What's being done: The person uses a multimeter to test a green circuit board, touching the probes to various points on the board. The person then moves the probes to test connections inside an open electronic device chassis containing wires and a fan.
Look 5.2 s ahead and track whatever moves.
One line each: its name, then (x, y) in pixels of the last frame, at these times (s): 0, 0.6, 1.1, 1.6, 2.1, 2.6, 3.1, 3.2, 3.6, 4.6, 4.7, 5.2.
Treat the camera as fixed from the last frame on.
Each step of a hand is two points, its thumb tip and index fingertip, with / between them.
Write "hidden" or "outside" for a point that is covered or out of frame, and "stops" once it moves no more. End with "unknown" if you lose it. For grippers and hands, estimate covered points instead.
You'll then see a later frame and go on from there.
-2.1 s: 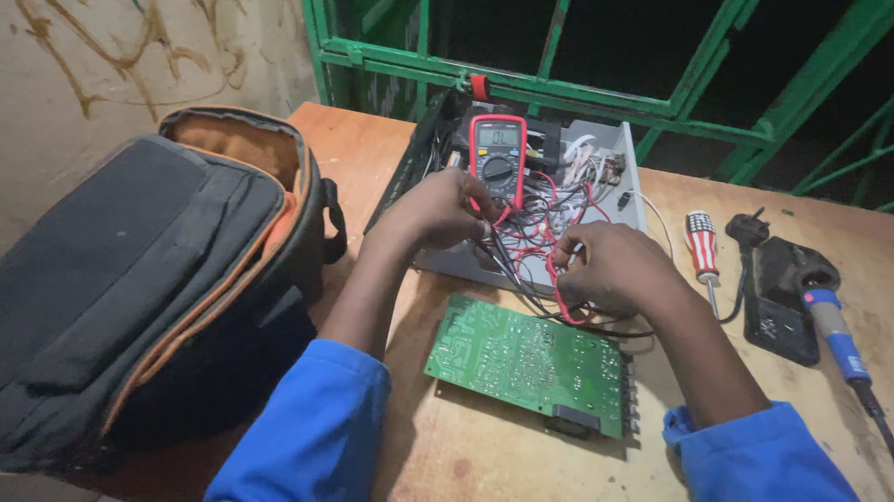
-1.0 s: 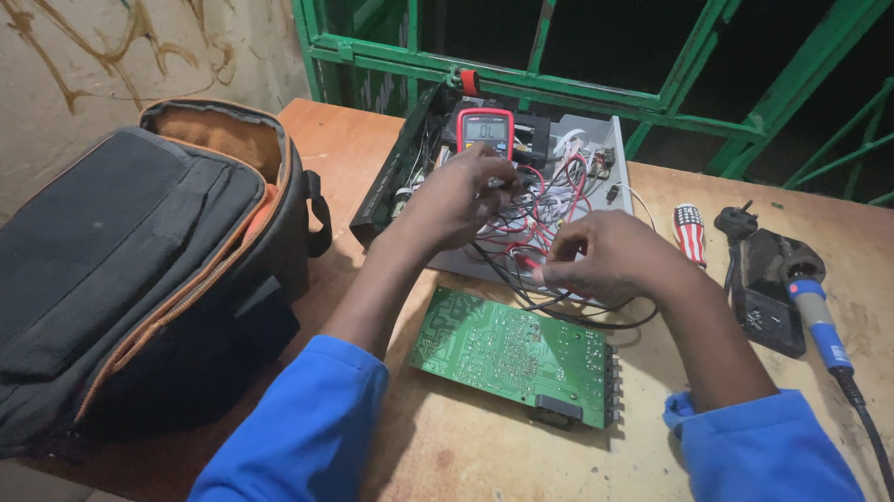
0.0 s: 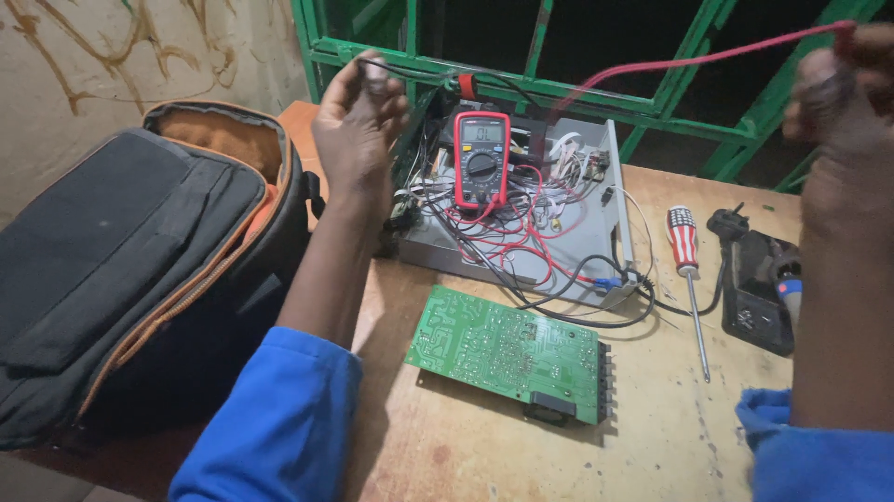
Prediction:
red multimeter probe: (841, 63) (555, 259) (699, 129) (604, 157) (580, 174) (696, 115) (572, 190) (567, 181) (594, 204) (797, 145) (816, 140) (595, 219)
black multimeter probe: (366, 84) (528, 142) (467, 120) (550, 141) (486, 133) (451, 101) (522, 142) (509, 141) (471, 138) (325, 86) (354, 79) (441, 204)
left hand: (383, 70)/(375, 56) (541, 161)/(536, 183) (485, 117)/(490, 134) (568, 151)/(556, 168) (509, 124)/(515, 140) (480, 99)/(490, 102) (543, 146)/(552, 131) (526, 145)/(536, 135) (482, 138)/(485, 141) (342, 67)/(367, 84) (376, 67)/(408, 84) (464, 205)/(481, 197)
right hand: (811, 63)/(836, 44) (551, 243)/(551, 239) (691, 118)/(685, 108) (613, 149)/(599, 118) (555, 169)/(567, 112) (682, 114)/(686, 101) (560, 202)/(547, 186) (573, 194)/(556, 178) (616, 205)/(595, 200) (873, 131)/(843, 108) (827, 91)/(770, 133) (550, 226)/(561, 234)

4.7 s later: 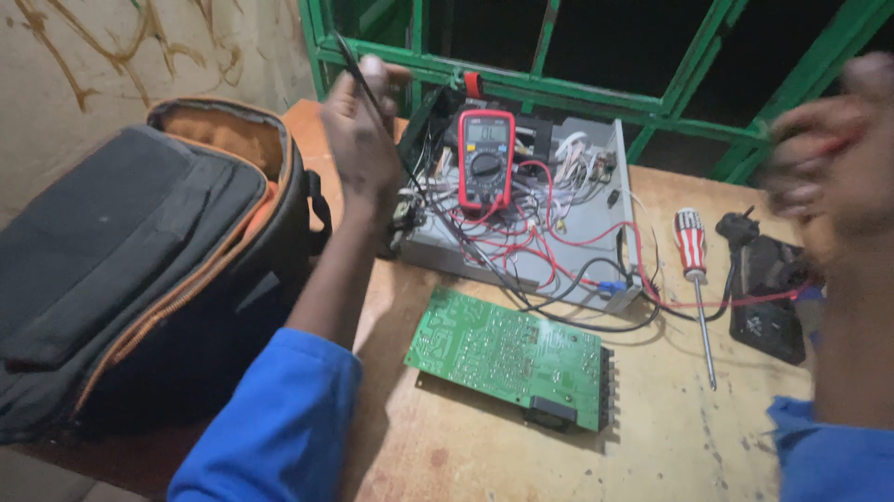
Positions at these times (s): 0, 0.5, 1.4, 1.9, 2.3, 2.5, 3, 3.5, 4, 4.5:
red multimeter probe: (827, 145) (600, 221) (606, 220) (561, 294) (570, 323) stops
black multimeter probe: (360, 81) (445, 206) (445, 260) (443, 273) (445, 276) (443, 274) (444, 272) (445, 274) (454, 267) (454, 269)
left hand: (382, 69)/(413, 86) (467, 208)/(485, 200) (472, 269)/(472, 266) (468, 298)/(478, 292) (466, 299)/(475, 295) (468, 300)/(477, 290) (471, 305)/(480, 292) (474, 307)/(481, 294) (490, 310)/(491, 295) (489, 309)/(488, 294)
right hand: (839, 95)/(780, 138) (555, 230)/(566, 237) (595, 240)/(573, 208) (554, 285)/(525, 295) (543, 333)/(529, 324) (543, 331)/(528, 326) stops

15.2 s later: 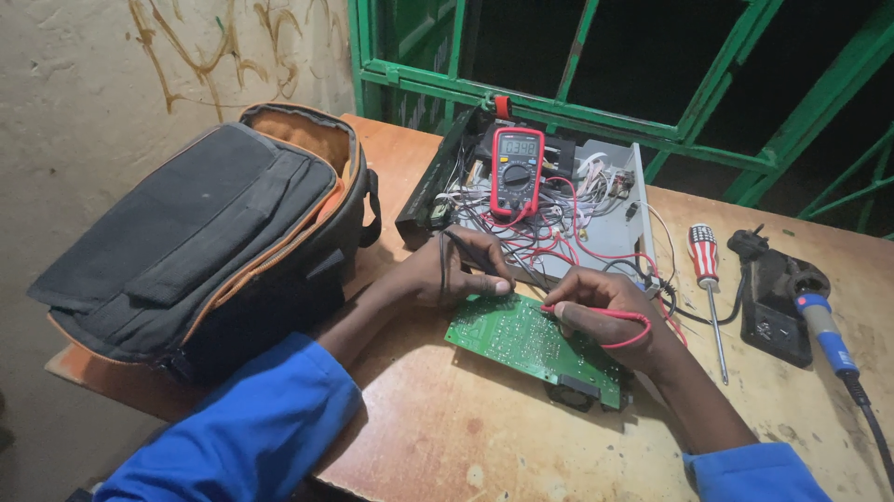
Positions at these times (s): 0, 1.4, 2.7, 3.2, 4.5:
red multimeter probe: (588, 311) (598, 312) (574, 326) stops
right hand: (558, 312)/(547, 306) (568, 319)/(556, 302) (551, 331)/(542, 322) stops

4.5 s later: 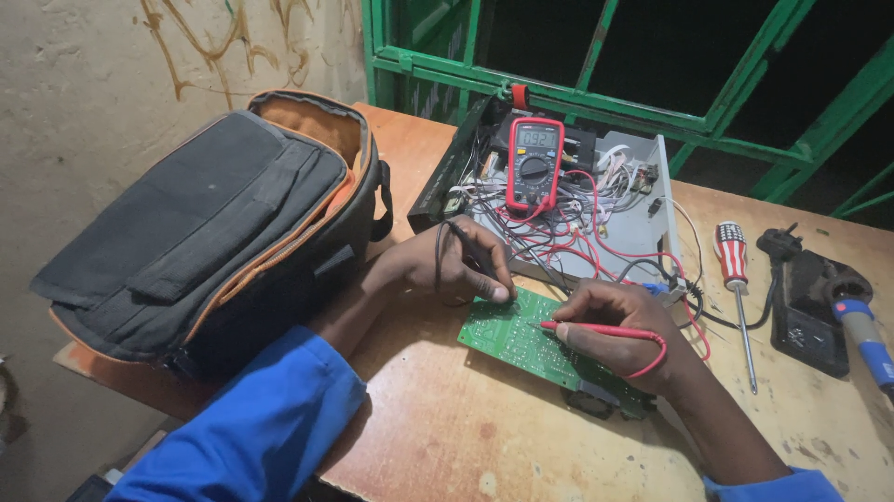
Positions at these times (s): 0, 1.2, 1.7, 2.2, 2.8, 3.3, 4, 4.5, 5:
left hand: (512, 305)/(514, 289) (510, 315)/(511, 300) (513, 313)/(513, 298) (512, 315)/(513, 298) (511, 316)/(509, 299) (509, 316)/(510, 300) (513, 304)/(510, 291) (502, 332)/(505, 313) (505, 333)/(505, 317)
right hand: (563, 334)/(556, 327) (561, 341)/(553, 332) (557, 339)/(548, 331) (555, 340)/(548, 335) (556, 339)/(549, 335) (554, 339)/(550, 335) (569, 336)/(565, 332) (561, 352)/(555, 346) (557, 356)/(554, 348)

